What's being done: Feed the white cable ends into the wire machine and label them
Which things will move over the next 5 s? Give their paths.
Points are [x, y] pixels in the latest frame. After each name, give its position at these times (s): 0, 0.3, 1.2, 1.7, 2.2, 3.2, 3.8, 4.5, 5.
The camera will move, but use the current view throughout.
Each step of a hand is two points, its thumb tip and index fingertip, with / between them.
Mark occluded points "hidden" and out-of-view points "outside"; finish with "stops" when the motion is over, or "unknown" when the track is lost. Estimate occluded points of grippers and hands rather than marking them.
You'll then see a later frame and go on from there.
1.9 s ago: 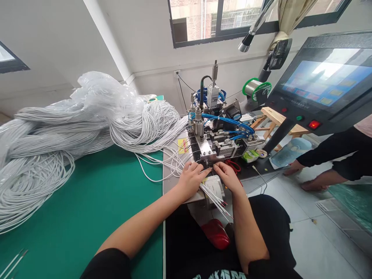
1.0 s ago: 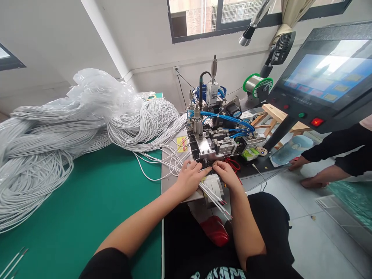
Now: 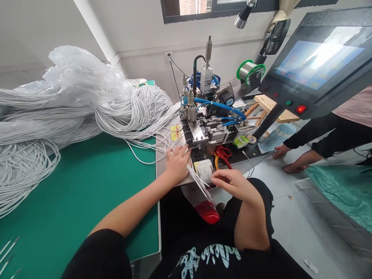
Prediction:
white cable: hidden [203, 182] [202, 155] [202, 155] [198, 155] hidden hidden hidden hidden
white cable: hidden hidden hidden hidden hidden [206, 169] [204, 160] [204, 155] [202, 154]
left hand: [188, 159]/[193, 151] [189, 158]/[196, 153] [188, 159]/[199, 155] [189, 160]/[202, 155] [189, 160]/[198, 156] [192, 160]/[200, 158] [194, 162]/[201, 160] [189, 161]/[201, 156] [189, 162]/[202, 155]
right hand: [213, 180]/[213, 184] [210, 188]/[211, 192] [208, 150]/[208, 155] [206, 152]/[208, 157] [209, 154]/[210, 159] [212, 174]/[212, 177] [211, 154]/[209, 157] [209, 154]/[208, 155] [206, 153]/[209, 157]

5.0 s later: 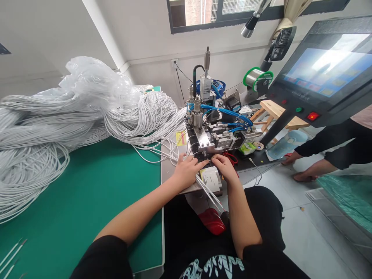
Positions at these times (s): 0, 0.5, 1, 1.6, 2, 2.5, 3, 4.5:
bunch of white cable ends: [205, 188] [204, 185] [202, 187] [209, 193] [205, 189] [205, 189] [207, 186] [207, 200]
white cable: hidden hidden hidden [217, 176] [209, 164] [208, 160] [209, 161] hidden
left hand: [193, 168]/[207, 162] [195, 166]/[203, 162] [192, 166]/[197, 156] [208, 179]/[215, 173] [202, 166]/[200, 167] [193, 167]/[205, 161] [195, 168]/[209, 161] [210, 184]/[215, 181]
right hand: [212, 159]/[214, 164] [213, 159]/[214, 165] [219, 181]/[220, 186] [223, 177]/[223, 179] unknown

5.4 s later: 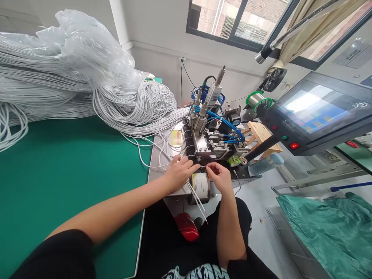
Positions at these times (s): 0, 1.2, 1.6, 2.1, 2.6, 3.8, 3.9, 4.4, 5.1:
bunch of white cable ends: [194, 194] [192, 196] [195, 201] hidden hidden hidden hidden hidden hidden
white cable: hidden hidden [205, 188] [202, 169] [200, 165] hidden hidden hidden hidden
white cable: hidden hidden hidden [201, 181] [199, 180] [200, 179] [200, 176] [198, 168] [198, 165]
left hand: [185, 170]/[198, 166] [186, 169]/[191, 163] [197, 179]/[203, 175] [190, 169]/[197, 169] [187, 169]/[198, 167] [184, 172]/[194, 166] [185, 171]/[194, 165] [194, 171]/[196, 170] [186, 170]/[199, 166]
right hand: [206, 167]/[206, 168] [209, 196]/[209, 200] [213, 193]/[210, 198] [212, 169]/[206, 167] [206, 166]/[205, 168] [218, 182]/[217, 187] [218, 178]/[216, 181] [213, 165]/[209, 164] [205, 165]/[206, 170]

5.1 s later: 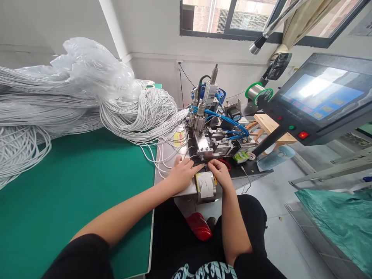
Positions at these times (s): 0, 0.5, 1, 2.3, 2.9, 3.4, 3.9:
white cable: [204, 164] [202, 165] [190, 162] stops
left hand: [190, 171]/[203, 165] [191, 171]/[201, 165] [184, 157]/[184, 154] [182, 115]/[180, 111] [184, 136]/[173, 119] [178, 136]/[174, 121] [174, 120]/[171, 118]
right hand: [209, 164]/[210, 169] [210, 165]/[211, 171] [205, 183]/[203, 187] [198, 187]/[196, 193] stops

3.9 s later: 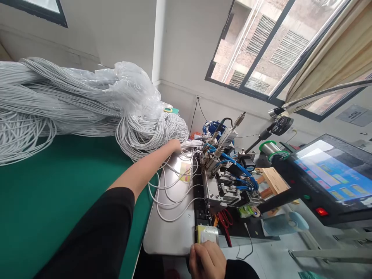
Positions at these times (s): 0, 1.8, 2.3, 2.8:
bundle of white cables with connectors: [157, 141] [144, 102] [153, 116] [161, 129]
left hand: [183, 148]/[181, 145] [156, 58]/[151, 59] unknown

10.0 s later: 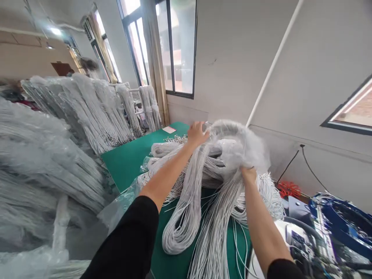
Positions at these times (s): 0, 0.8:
plastic-wrapped white cable bundle: [235, 147] [238, 159]
left hand: [207, 132]/[202, 124] [179, 184]/[175, 179]
right hand: [243, 165]/[251, 164] [241, 173]/[253, 172]

